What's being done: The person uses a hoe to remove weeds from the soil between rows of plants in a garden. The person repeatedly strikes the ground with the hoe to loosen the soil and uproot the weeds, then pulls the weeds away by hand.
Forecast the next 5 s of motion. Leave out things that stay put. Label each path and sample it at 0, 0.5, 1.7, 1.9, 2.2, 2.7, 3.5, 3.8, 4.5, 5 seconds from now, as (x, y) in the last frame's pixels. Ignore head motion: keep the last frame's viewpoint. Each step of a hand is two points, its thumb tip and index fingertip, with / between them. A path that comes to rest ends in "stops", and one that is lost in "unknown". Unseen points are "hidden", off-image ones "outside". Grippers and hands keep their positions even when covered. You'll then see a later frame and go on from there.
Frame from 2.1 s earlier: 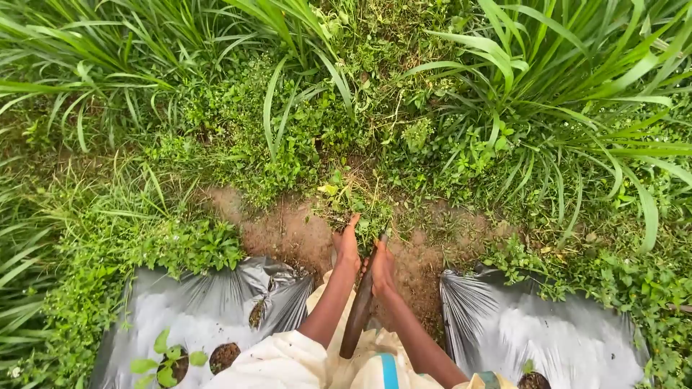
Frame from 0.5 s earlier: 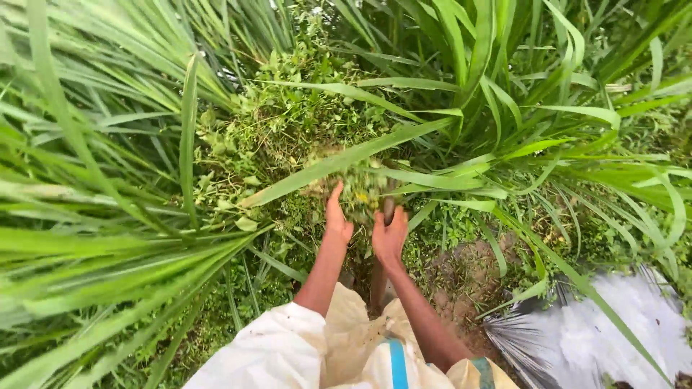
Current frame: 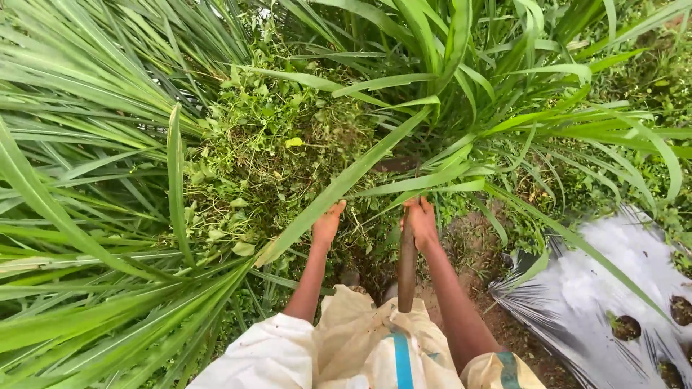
hand hoe with wooden handle: (410, 229) (423, 266) outside outside outside outside outside outside outside outside
left hand: (345, 198)/(333, 201) (414, 233)/(419, 217) (434, 369)/(437, 367) (425, 369)/(430, 366) (382, 284)/(372, 250) (422, 373)/(420, 373) outside outside outside outside
right hand: (406, 204)/(419, 201) (415, 270)/(421, 260) outside outside outside outside outside outside outside outside

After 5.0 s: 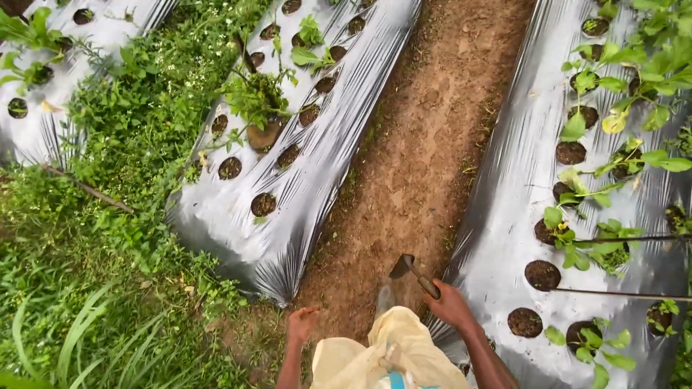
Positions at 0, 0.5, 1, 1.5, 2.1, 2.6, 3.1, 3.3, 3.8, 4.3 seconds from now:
hand hoe with wooden handle: (428, 286) (463, 211) (480, 135) (504, 22) outside outside outside outside outside outside
left hand: (318, 309)/(319, 308) (327, 277)/(319, 282) (384, 139)/(381, 141) (497, 7)/(503, 5) outside outside outside outside outside outside
right hand: (424, 295)/(428, 298) (455, 214)/(462, 220) (473, 139)/(479, 144) (497, 27)/(502, 29) outside outside outside outside outside outside

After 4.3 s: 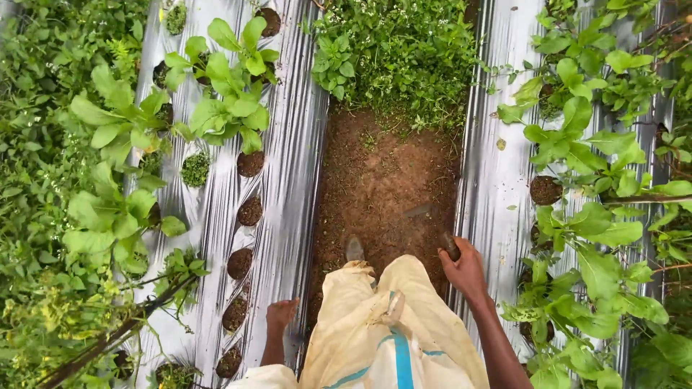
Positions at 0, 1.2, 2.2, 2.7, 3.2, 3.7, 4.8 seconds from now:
hand hoe with wooden handle: (450, 246) (376, 200) (353, 168) (366, 171) (373, 163) (372, 164) (366, 167)
left hand: (300, 301)/(295, 314) (338, 137)/(337, 134) (328, 136)/(328, 132) (341, 172)/(338, 165) (337, 177)/(329, 173) (345, 144)/(346, 142) (330, 168)/(329, 169)
right hand: (441, 254)/(445, 258) (372, 194)/(375, 203) (352, 162)/(351, 167) (364, 166)/(361, 170) (372, 156)/(371, 161) (369, 158)/(368, 163) (362, 163)/(362, 168)

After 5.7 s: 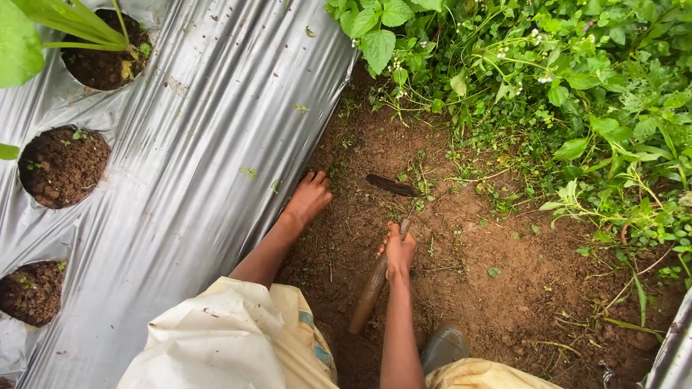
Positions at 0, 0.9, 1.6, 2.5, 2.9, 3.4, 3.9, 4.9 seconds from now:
hand hoe with wooden handle: (398, 238) (400, 239) (413, 193) (401, 197) (413, 185) (427, 171) (415, 178) (402, 185)
left hand: (322, 197)/(321, 196) (367, 200)/(385, 164) (356, 188)/(338, 149) (354, 174)/(364, 161) (356, 168)/(354, 157) (358, 169)/(353, 141) (364, 149)/(357, 121) (353, 161)/(356, 147)
right hand: (391, 227)/(388, 237) (393, 229)/(389, 238) (405, 185)/(402, 197) (395, 217)/(404, 204) (403, 204)/(415, 203) (417, 187)/(427, 190) (402, 188)/(419, 180) (390, 200)/(403, 183)

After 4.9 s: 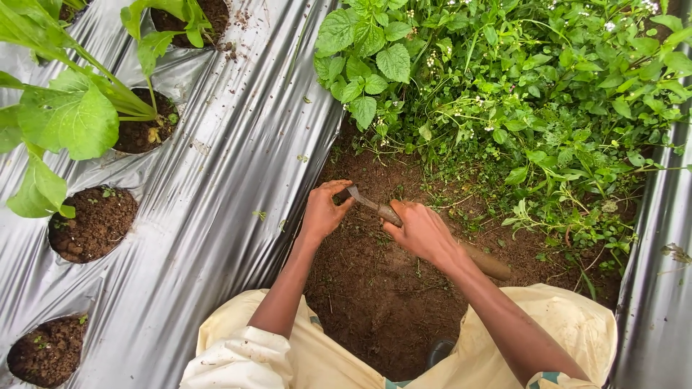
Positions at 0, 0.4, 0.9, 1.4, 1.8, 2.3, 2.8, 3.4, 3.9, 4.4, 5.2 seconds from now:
hand hoe with wooden handle: (394, 217) (415, 200) (404, 205) (409, 198) (406, 193) (388, 217) (391, 211) (397, 201) (401, 197) (406, 192) (398, 199)
left hand: (352, 201)/(352, 189) (350, 203)/(351, 188) (368, 205)/(355, 166) (369, 213)/(357, 165) (361, 203)/(349, 167) (355, 194)/(358, 186) (351, 196)/(353, 190) (351, 198)/(351, 192) (351, 199)/(351, 196) (341, 199)/(337, 197) (371, 202)/(353, 176)
right hand: (386, 230)/(394, 216) (407, 213)/(415, 210) (400, 221)/(408, 213) (401, 214)/(410, 204) (399, 212)/(407, 201) (383, 235)/(389, 221) (388, 230)/(393, 225) (391, 220)/(398, 218) (395, 215)/(403, 216) (399, 209)/(406, 211) (393, 215)/(402, 210)

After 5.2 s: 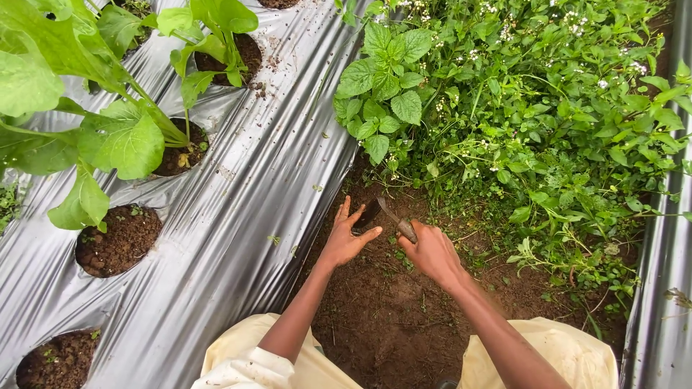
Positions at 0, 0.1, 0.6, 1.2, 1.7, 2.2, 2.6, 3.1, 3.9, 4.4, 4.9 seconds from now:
hand hoe with wooden handle: (408, 230) (409, 230) (404, 234) (413, 224) (370, 325) (370, 335) (389, 301) (407, 311) (421, 318) (415, 327) (400, 344)
left hand: (383, 232)/(365, 207) (383, 234)/(365, 206) (374, 229)/(356, 192) (366, 234)/(361, 196) (292, 270)/(281, 251) (339, 301)/(330, 287) (346, 320)/(336, 311) (361, 306)/(355, 296) (388, 294)/(382, 289) (380, 291)/(378, 290) (366, 282)/(363, 278)
right hand: (402, 246)/(410, 241) (403, 244)/(411, 238) (399, 249)/(408, 237) (404, 235)/(411, 240) (361, 299)/(364, 308) (361, 305)/(363, 315) (389, 272)/(388, 284) (408, 290)/(407, 299) (426, 302)/(422, 307) (417, 308)/(412, 315) (403, 324)/(398, 330)

